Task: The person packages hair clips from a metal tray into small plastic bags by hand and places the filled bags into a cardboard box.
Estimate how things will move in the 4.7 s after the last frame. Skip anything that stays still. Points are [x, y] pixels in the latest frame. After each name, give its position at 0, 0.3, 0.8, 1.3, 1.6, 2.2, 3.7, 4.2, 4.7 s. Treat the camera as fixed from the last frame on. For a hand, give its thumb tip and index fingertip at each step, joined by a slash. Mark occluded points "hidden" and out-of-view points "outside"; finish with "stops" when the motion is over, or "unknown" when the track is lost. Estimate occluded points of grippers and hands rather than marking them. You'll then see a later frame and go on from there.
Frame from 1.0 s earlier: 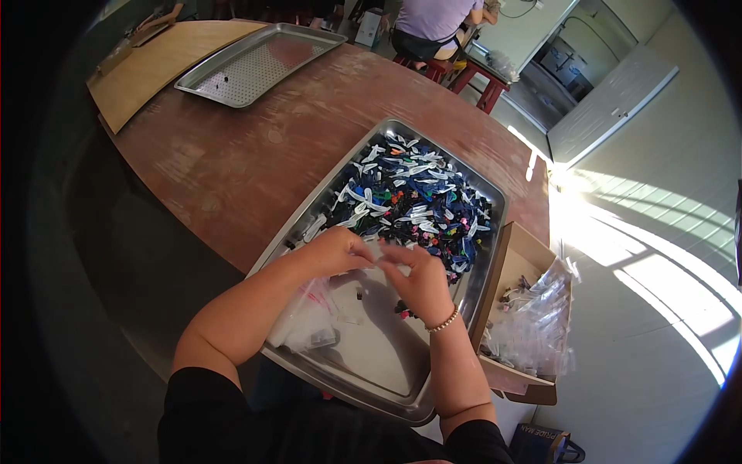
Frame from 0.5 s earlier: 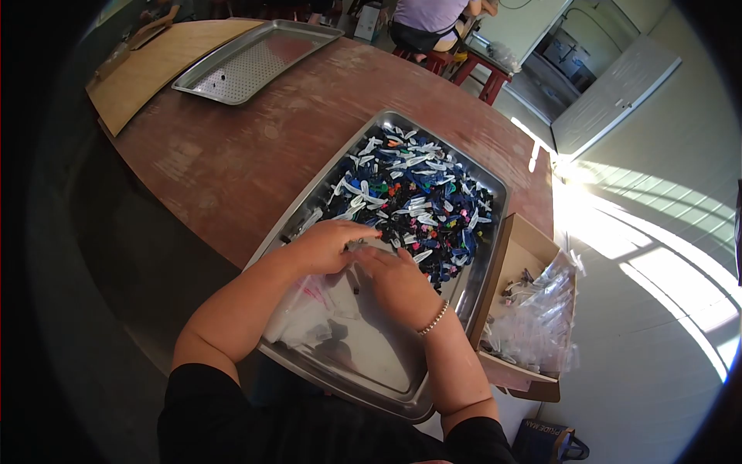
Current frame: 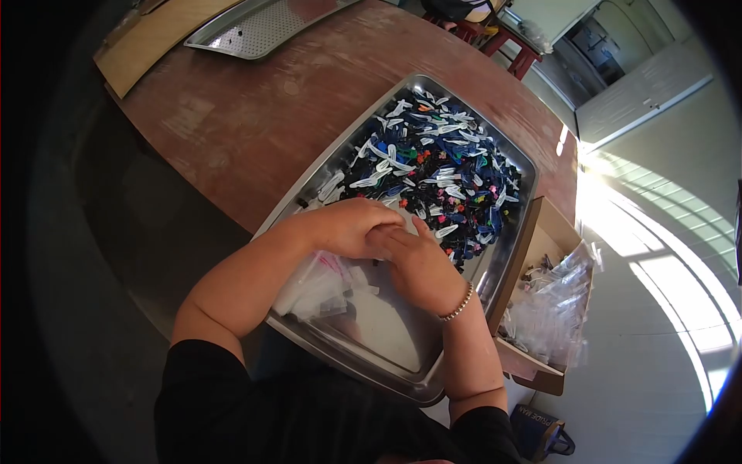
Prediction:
small clear plastic zip bag: [387, 225] [388, 230] [364, 163] [375, 172] [381, 175] [382, 182] [390, 177] [392, 181] [391, 199]
left hand: [374, 260]/[404, 230] [373, 262]/[401, 237] [365, 184]/[364, 159] [369, 190]/[370, 168] [371, 197]/[373, 176] [371, 199]/[374, 180] [375, 196]/[377, 174] [377, 199]/[378, 178] [376, 211]/[384, 184]
right hand: [394, 261]/[371, 241] [385, 263]/[367, 239] [422, 214]/[423, 195] [353, 238]/[344, 218] [369, 235]/[368, 225] [404, 225]/[403, 211] [417, 217]/[422, 204] [392, 222]/[391, 217] [420, 204]/[421, 196]

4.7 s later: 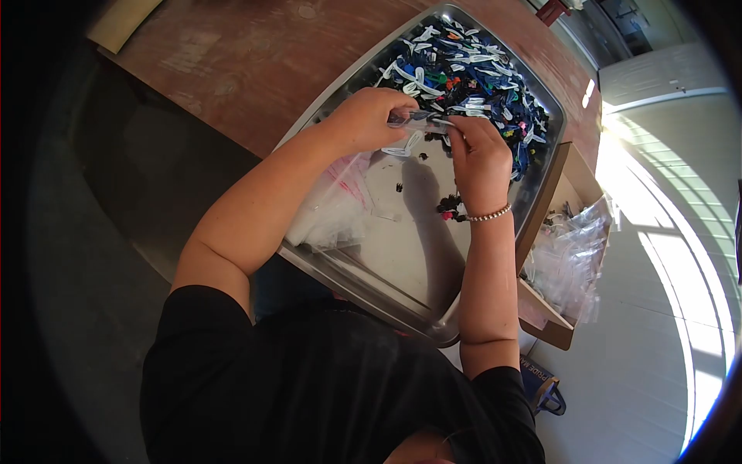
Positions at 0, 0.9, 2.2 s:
small clear plastic zip bag: [421, 121] [411, 158] hidden
left hand: [403, 133]/[412, 106] [418, 151]/[442, 157] [420, 107]/[423, 110]
right hand: [454, 127]/[456, 118] [435, 140]/[442, 120] [377, 228]/[368, 210]

